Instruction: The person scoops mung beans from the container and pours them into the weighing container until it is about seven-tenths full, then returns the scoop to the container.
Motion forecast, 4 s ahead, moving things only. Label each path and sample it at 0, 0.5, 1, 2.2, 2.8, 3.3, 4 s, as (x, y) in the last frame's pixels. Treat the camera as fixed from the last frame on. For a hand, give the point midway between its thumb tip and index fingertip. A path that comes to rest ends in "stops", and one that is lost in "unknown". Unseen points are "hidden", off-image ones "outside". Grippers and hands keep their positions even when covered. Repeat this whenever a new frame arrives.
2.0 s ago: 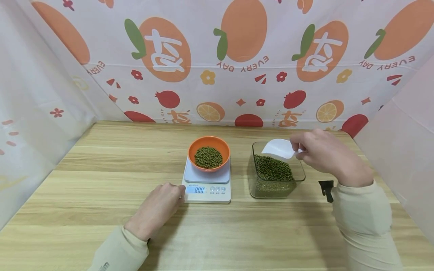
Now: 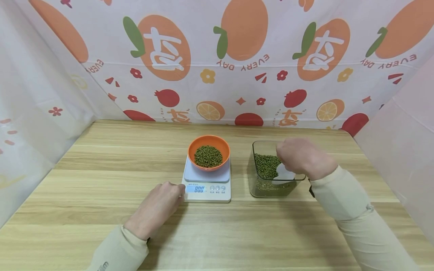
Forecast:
white plastic scoop: (284, 173) (281, 173) (279, 173) (275, 172) (273, 169) (271, 167) (272, 162)

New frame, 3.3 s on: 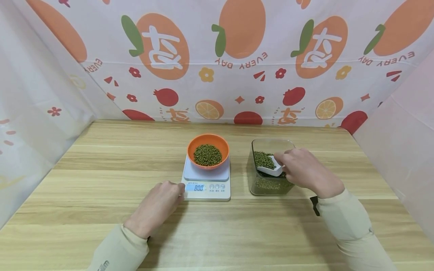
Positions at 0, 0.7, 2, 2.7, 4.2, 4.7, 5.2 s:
white plastic scoop: (270, 165) (271, 160) (275, 141) (269, 133) (226, 138) (224, 142) (224, 141)
right hand: (274, 168) (279, 166) (283, 154) (277, 146) (229, 142) (226, 142) (225, 140)

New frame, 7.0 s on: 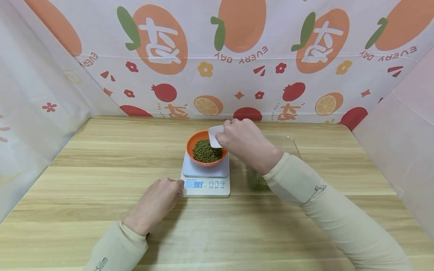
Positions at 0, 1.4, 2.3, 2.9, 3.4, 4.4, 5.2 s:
white plastic scoop: (217, 136) (240, 124) (260, 124) (272, 129) (276, 145) (276, 161) (270, 161)
right hand: (219, 139) (251, 128) (267, 132) (280, 135) (283, 144) (280, 155) (272, 160)

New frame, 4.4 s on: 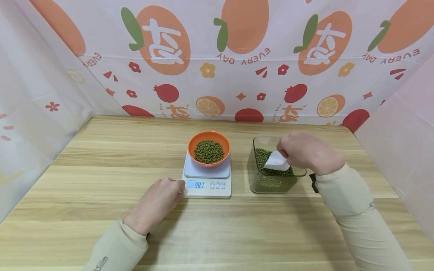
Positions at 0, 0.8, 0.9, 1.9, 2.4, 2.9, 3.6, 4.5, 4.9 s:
white plastic scoop: (277, 162) (272, 162) (271, 162) (267, 161) (267, 159) (268, 157) (270, 155) (275, 143) (276, 138)
right hand: (282, 156) (273, 161) (272, 162) (269, 163) (271, 162) (272, 162) (276, 161) (284, 155) (284, 152)

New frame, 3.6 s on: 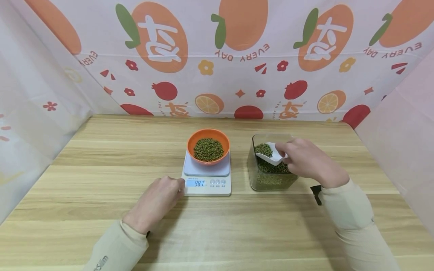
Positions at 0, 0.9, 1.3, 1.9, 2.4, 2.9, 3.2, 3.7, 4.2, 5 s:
white plastic scoop: (269, 153) (274, 141) (275, 136) (274, 132) (252, 125) (234, 129) (228, 131) (225, 135) (223, 137) (220, 135)
right hand: (275, 159) (284, 153) (283, 150) (281, 146) (260, 135) (241, 134) (232, 137) (227, 136) (224, 136) (221, 135)

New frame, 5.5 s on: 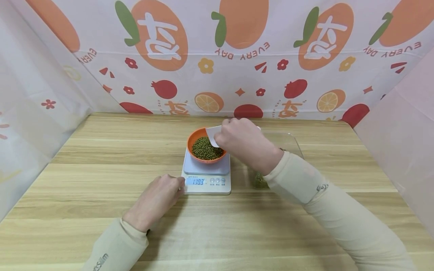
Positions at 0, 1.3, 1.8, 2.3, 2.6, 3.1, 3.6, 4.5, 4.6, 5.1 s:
white plastic scoop: (215, 136) (248, 120) (269, 123) (279, 134) (282, 142) (287, 156) (288, 162) (281, 170) (281, 171) (280, 167)
right hand: (219, 138) (255, 126) (280, 127) (288, 132) (292, 136) (283, 145) (279, 145) (273, 157) stops

